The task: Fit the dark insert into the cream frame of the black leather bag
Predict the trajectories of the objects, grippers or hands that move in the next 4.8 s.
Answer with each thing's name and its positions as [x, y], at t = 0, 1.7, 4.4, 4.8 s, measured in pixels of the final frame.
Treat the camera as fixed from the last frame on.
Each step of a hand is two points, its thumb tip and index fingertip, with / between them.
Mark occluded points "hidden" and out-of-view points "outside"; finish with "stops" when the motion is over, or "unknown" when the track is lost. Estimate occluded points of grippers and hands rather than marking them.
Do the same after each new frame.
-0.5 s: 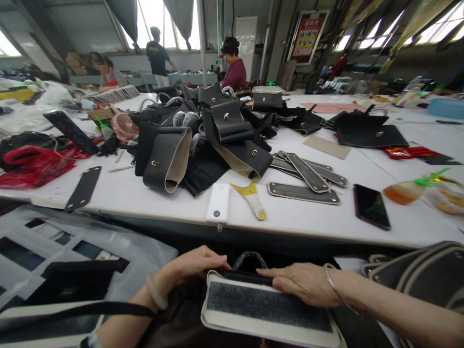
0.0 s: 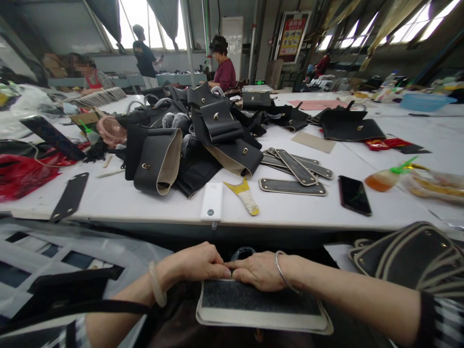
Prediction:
black leather bag with cream-framed dark base: [261, 302] [250, 284] [249, 293] [251, 292]
right hand: [239, 280]/[224, 277] [302, 298]/[280, 300] [277, 334]/[279, 316] unknown

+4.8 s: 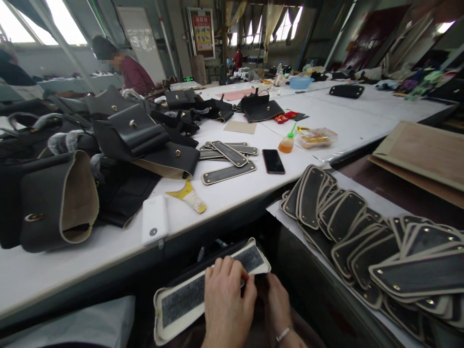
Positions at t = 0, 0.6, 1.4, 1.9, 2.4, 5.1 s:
black leather bag with cream-framed dark base: [207, 288] [207, 290] [211, 287] [211, 285] [213, 287] [217, 286]
left hand: [244, 275]/[246, 285] [243, 276]/[247, 288] [226, 292]/[233, 302] [215, 302]/[220, 314] [191, 335]/outside [149, 314]/[172, 293]

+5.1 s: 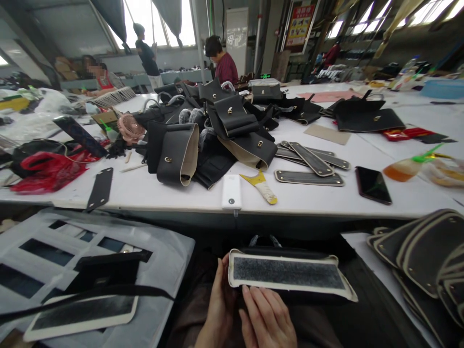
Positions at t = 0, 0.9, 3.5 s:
black leather bag with cream-framed dark base: [288, 274] [292, 270] [278, 268]
left hand: [222, 259]/[235, 255] [229, 258]/[237, 249] [238, 250]/[238, 242]
right hand: [249, 309]/[243, 293] [254, 304]/[246, 292] [343, 260]/[322, 244]

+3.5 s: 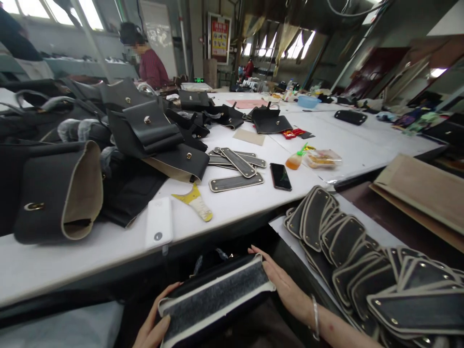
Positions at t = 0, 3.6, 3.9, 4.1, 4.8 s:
black leather bag with cream-framed dark base: [216, 299] [236, 289] [237, 290] [239, 286] [240, 284]
yellow scraper tool with taped handle: [195, 203] hidden [307, 297] [330, 334] [290, 314]
left hand: [167, 304]/[174, 285] [276, 288]/[278, 296] [275, 298]/[277, 293] [271, 302]/[274, 289] [273, 291]/[285, 277]

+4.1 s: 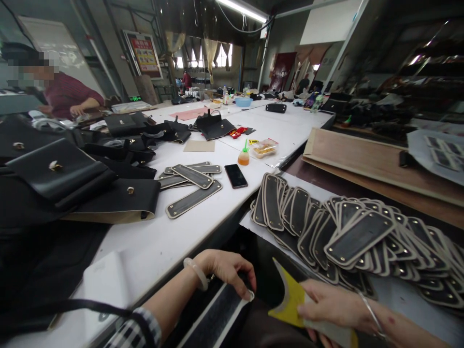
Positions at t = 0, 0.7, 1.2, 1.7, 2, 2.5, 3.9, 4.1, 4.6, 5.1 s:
black leather bag with cream-framed dark base: [218, 315] [218, 312] [219, 313] [220, 313] [219, 315] [205, 331] [207, 327] [213, 321] [209, 333] [214, 327]
yellow scraper tool with taped handle: [303, 307] [271, 311] [265, 313] [260, 317] [255, 316] [238, 319] [261, 292] [263, 294] [270, 277] [250, 262]
left hand: [249, 313]/[252, 294] [249, 300]/[259, 275] [247, 296]/[257, 273] [246, 298]/[262, 276] [245, 299]/[262, 275] [252, 277]/[252, 266] [227, 268]/[236, 265] [226, 267]/[236, 265] [230, 274]/[237, 271] [227, 274]/[216, 251]
right hand: [294, 313]/[296, 318] [264, 300]/[268, 320] [262, 299]/[262, 326] [252, 305]/[257, 330] [247, 301]/[250, 330] [232, 294]/[236, 330] [251, 287]/[244, 281] [250, 286]/[244, 277] [262, 278]/[271, 318] [239, 246]/[253, 255]

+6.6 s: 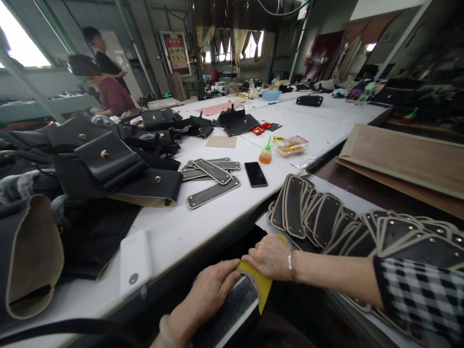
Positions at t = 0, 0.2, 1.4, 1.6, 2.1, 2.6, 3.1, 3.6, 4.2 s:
black leather bag with cream-framed dark base: [228, 314] [230, 318] [219, 323] [217, 324] [205, 330] [200, 344] [203, 337] [195, 342] outside
yellow scraper tool with taped handle: [261, 275] [262, 280] [247, 252] [244, 254] [219, 279] [182, 316] [143, 347] outside outside
left hand: [240, 274]/[249, 270] [241, 278]/[250, 270] [236, 273]/[242, 283] [238, 276]/[240, 278] outside/[146, 342] outside/[162, 347] outside/[157, 347] outside outside
right hand: [243, 257]/[257, 261] [244, 261]/[258, 265] [237, 266]/[239, 268] [236, 267]/[237, 270] [208, 277]/[222, 271] [159, 325]/[184, 302] outside/[140, 332] outside/[131, 347] outside/[136, 347]

